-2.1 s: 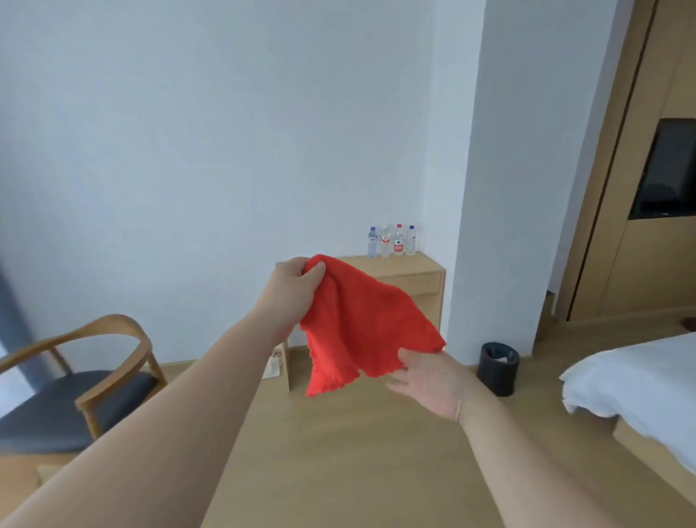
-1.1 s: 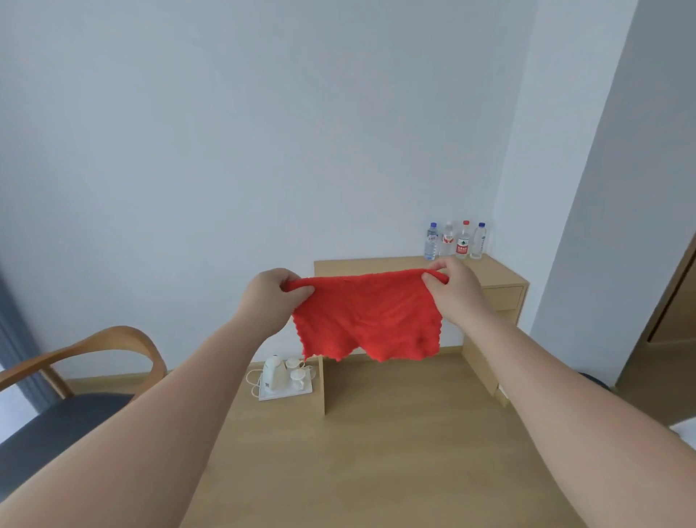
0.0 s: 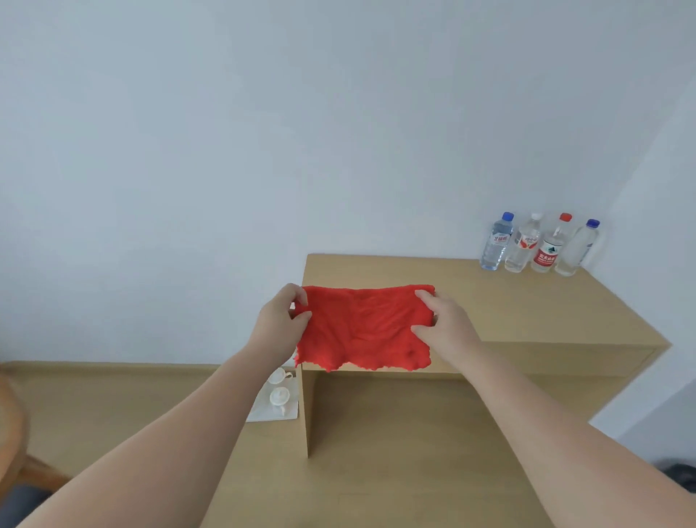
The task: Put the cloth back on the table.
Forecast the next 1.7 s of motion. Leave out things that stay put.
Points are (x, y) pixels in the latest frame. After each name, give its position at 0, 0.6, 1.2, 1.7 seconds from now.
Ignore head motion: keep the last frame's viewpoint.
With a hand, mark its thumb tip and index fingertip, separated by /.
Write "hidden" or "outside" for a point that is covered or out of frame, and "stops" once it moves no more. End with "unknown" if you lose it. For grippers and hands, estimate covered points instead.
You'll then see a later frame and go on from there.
red cloth: (364, 326) (347, 284) (354, 297) (351, 296)
left hand: (303, 313)/(306, 305) (309, 287)/(314, 262) (312, 298)/(319, 286) (321, 295)/(316, 279)
right hand: (416, 328)/(415, 293) (388, 289)/(384, 264) (389, 295)/(381, 278) (372, 294)/(369, 273)

